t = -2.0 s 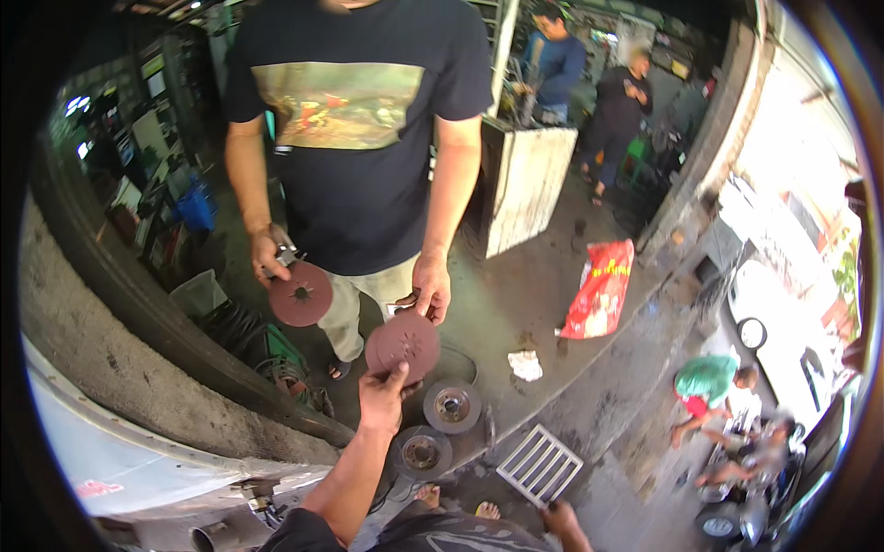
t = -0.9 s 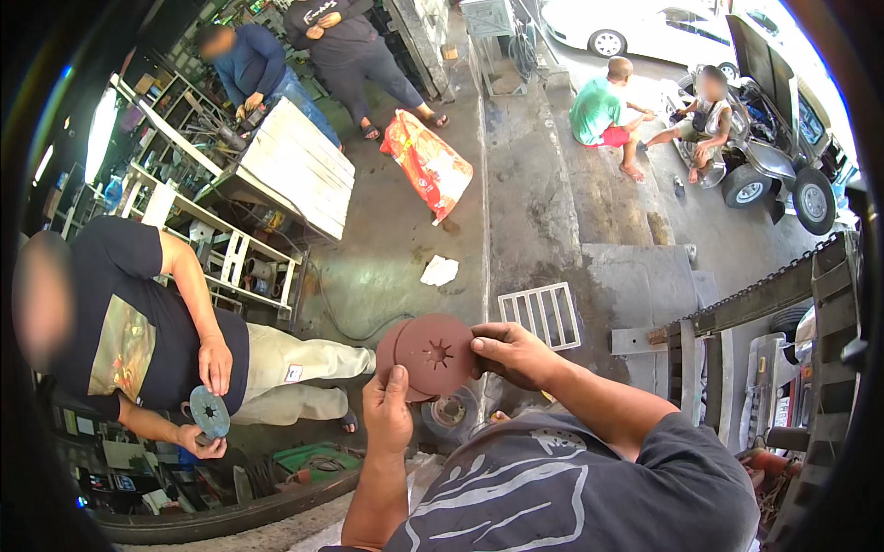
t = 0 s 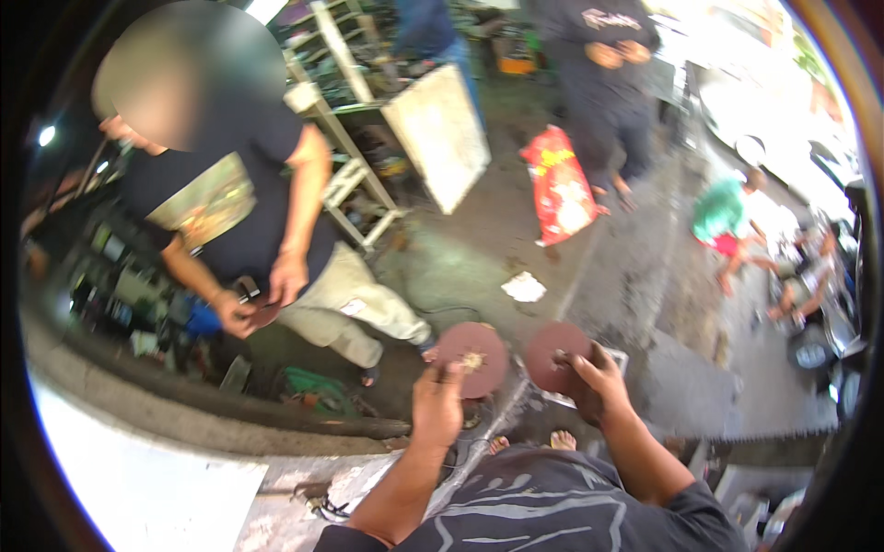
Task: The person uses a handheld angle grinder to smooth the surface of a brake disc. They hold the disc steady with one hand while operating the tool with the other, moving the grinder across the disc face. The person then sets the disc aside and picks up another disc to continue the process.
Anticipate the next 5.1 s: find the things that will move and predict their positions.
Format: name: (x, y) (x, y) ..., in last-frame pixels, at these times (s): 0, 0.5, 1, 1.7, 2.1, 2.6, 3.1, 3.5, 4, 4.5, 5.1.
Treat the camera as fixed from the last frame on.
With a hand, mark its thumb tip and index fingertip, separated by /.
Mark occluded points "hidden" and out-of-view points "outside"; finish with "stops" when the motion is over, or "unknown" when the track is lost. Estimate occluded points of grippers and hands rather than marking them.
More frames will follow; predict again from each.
maroon sanding disc: (558, 357) (479, 402) (385, 444) (372, 415) (393, 414) (439, 485) (414, 532) (390, 500) stops
maroon sanding disc: (470, 360) (455, 397) (372, 442) (350, 410) (364, 399) (416, 473) hidden hidden hidden hidden hidden
maroon sanding disc with teal back: (262, 313) (262, 313) (262, 313) (339, 329) (378, 325) (417, 445) (536, 479) (494, 455) (494, 425) (493, 416) (487, 436)
left hand: (463, 362)/(473, 357) (461, 412)/(458, 401) (385, 451)/(382, 444) (362, 427)/(358, 411) (378, 422)/(367, 401) (425, 494)/(424, 486) (408, 538)/(416, 537) (386, 509)/(395, 508) (437, 508)/(437, 510) (470, 431)/(457, 424) (469, 428)/(447, 421)
right hand: (582, 358)/(572, 338) (492, 389)/(493, 378) (290, 317)/(300, 324) (369, 340)/(361, 326) (411, 339)/(401, 321) (443, 429)/(430, 425) (537, 474)/(536, 469) (500, 462)/(491, 451) (500, 437)/(486, 428) (501, 428)/(490, 417) (499, 446)/(485, 440)

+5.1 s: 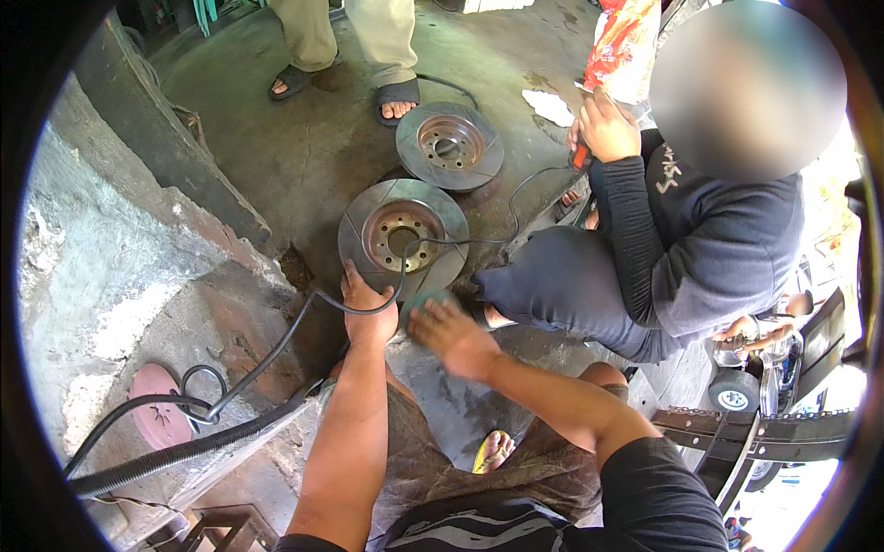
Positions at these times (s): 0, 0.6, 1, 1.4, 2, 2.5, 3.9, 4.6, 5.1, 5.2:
maroon sanding disc with teal back: (427, 312) (457, 390) (468, 385) (477, 379) (465, 353) (478, 325) (432, 311) (418, 294) (415, 285) (443, 279)
slotted steel brake disc: (403, 241) (405, 243) (400, 241) (405, 250) (396, 251) (389, 250) stops
left hand: (387, 289)/(346, 263) (462, 335)/(446, 279) (406, 307)/(393, 263) (442, 308)/(423, 273) (404, 303)/(405, 277) (397, 283)/(403, 294) (363, 282)/(346, 274) (366, 281)/(351, 275) stops
right hand: (440, 346)/(416, 324) (479, 400)/(461, 393) (489, 391)/(468, 384) (476, 384)/(470, 380) (477, 360)/(463, 345) (488, 325)/(473, 312) (449, 326)/(432, 304) (421, 324)/(407, 293) (427, 311)/(415, 280) (425, 317)/(411, 285)

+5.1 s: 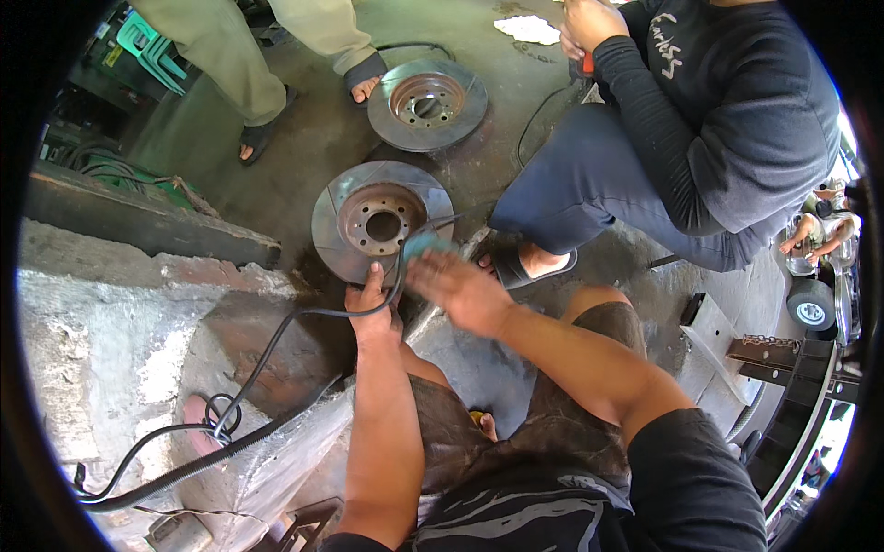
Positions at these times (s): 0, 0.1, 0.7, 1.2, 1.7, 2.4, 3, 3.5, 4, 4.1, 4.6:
maroon sanding disc with teal back: (428, 257) (456, 243) (437, 236) (457, 237) (457, 248) (441, 252) (432, 305) (507, 297) (512, 304) (509, 306) (516, 317)
slotted steel brake disc: (383, 225) (385, 228) (385, 223) (386, 226) (386, 228) (384, 230) (386, 228) (387, 231) (392, 230) (393, 230) (403, 227)
left hand: (379, 264)/(370, 260) (379, 263)/(369, 260) (378, 262)/(367, 257) (377, 264)/(369, 261) (379, 264)/(369, 260) (379, 266)/(369, 262) (379, 267)/(375, 263) (403, 274)/(408, 274) (427, 265)/(429, 265) (430, 266)/(430, 265) (413, 260)/(421, 258)
right hand: (447, 281)/(427, 252) (446, 288)/(423, 259) (445, 283)/(421, 253) (452, 282)/(430, 252) (458, 289)/(435, 260) (437, 300)/(414, 273) (455, 337)/(422, 319) (515, 283)/(501, 274) (505, 279)/(498, 270) (501, 286)/(496, 278) (468, 283)/(490, 268)

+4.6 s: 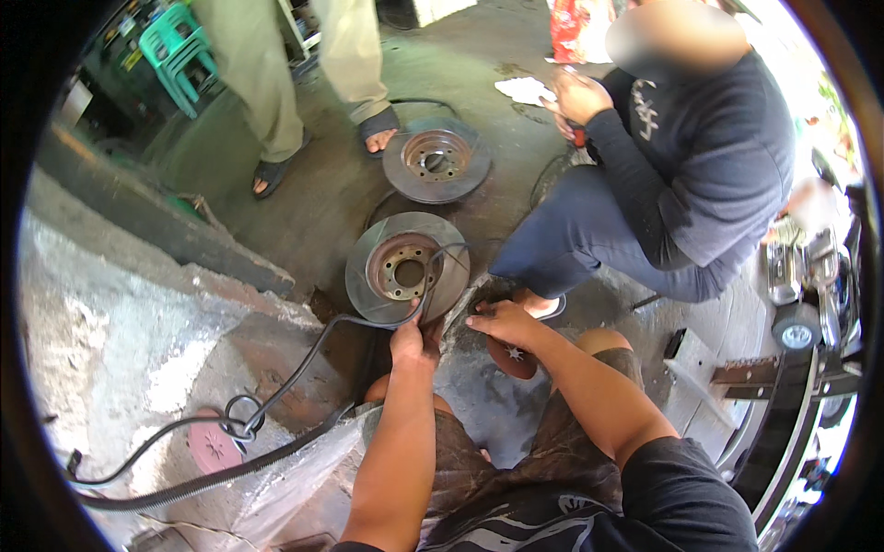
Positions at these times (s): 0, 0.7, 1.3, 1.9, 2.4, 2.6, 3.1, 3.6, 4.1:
maroon sanding disc with teal back: (511, 353) (533, 338) (538, 350) (483, 305) (454, 315) (450, 310) (445, 299) (448, 288) (462, 275)
slotted steel brake disc: (407, 270) (425, 273) (427, 274) (411, 268) stops
left hand: (417, 301)/(422, 300) (461, 308)/(472, 307) (461, 308)/(468, 306) (410, 311)/(412, 306) (411, 310)/(416, 308) (410, 315)/(412, 311) (411, 313)/(414, 311) (407, 311)/(412, 307) (405, 310)/(409, 305)
right hand: (468, 322)/(486, 310) (507, 320)/(479, 274) (514, 319)/(521, 332) (485, 321)/(469, 303) (468, 330)/(447, 311) (463, 336)/(440, 319) (464, 331)/(439, 313) (462, 325)/(436, 304) (464, 310)/(447, 288)

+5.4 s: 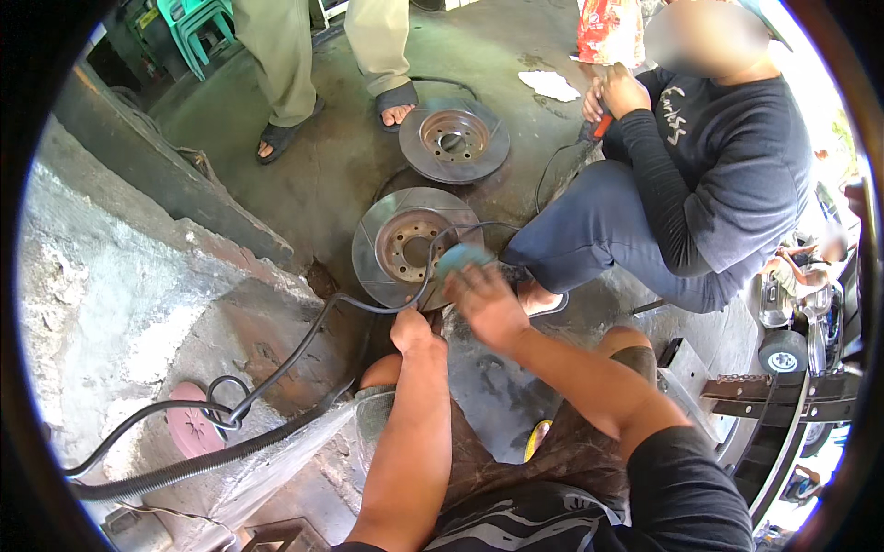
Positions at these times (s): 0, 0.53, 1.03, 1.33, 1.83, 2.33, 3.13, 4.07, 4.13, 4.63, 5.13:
maroon sanding disc with teal back: (466, 269) (444, 280) (451, 264) (488, 245) (494, 245) (488, 237) (454, 273) (473, 266) (461, 276) (445, 278) (442, 282)
right hand: (472, 295)/(453, 271) (462, 315)/(441, 294) (470, 308)/(449, 282) (484, 285)/(470, 253) (486, 281)/(475, 254) (483, 281)/(462, 255) (472, 313)/(443, 296) (482, 297)/(463, 273) (477, 311)/(456, 289) (457, 319)/(434, 299) (456, 319)/(437, 297)

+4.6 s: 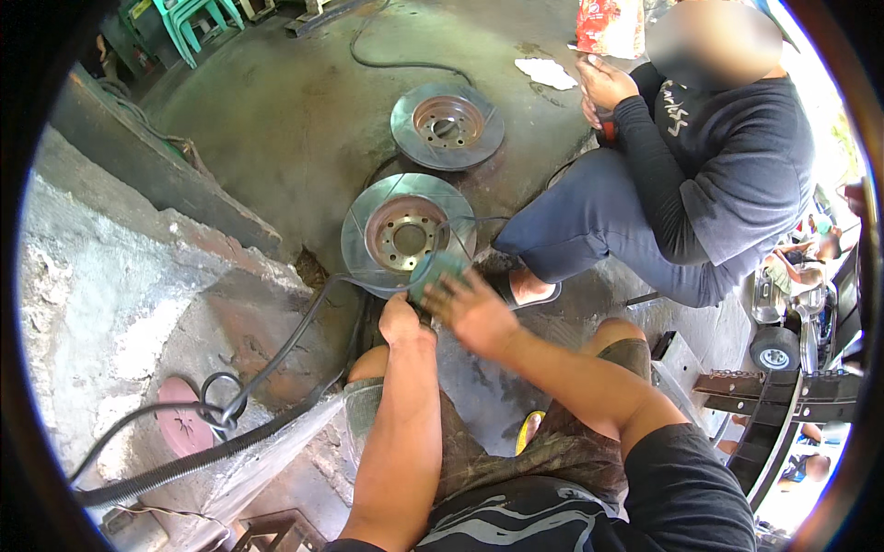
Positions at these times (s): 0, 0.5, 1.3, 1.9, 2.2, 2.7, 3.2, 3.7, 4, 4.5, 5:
maroon sanding disc with teal back: (441, 277) (437, 281) (480, 244) (468, 262) (448, 291) (501, 340) (493, 342) (487, 329) (491, 322) (484, 337) (479, 365)
slotted steel brake disc: (409, 237) (409, 237) (412, 236) (412, 242) (410, 240) (407, 240) (399, 241) (397, 237) (448, 250) stops
left hand: (401, 282)/(411, 277) (406, 284)/(413, 279) (402, 285)/(409, 281) (401, 282)/(412, 278) (404, 286)/(412, 281) (442, 275)/(439, 279) (417, 272)/(427, 276) (431, 278)/(436, 280) (504, 273)/(487, 259) (587, 92)/(581, 74) (570, 102)/(572, 88)
right hand: (452, 319)/(428, 298) (451, 318)/(432, 296) (483, 281)/(464, 256) (469, 302)/(448, 278) (462, 333)/(435, 315) (517, 353)/(499, 341) (488, 345)/(496, 344) (497, 333)/(484, 328) (489, 313)/(483, 308) (478, 329)/(471, 323) (479, 349)/(461, 339)

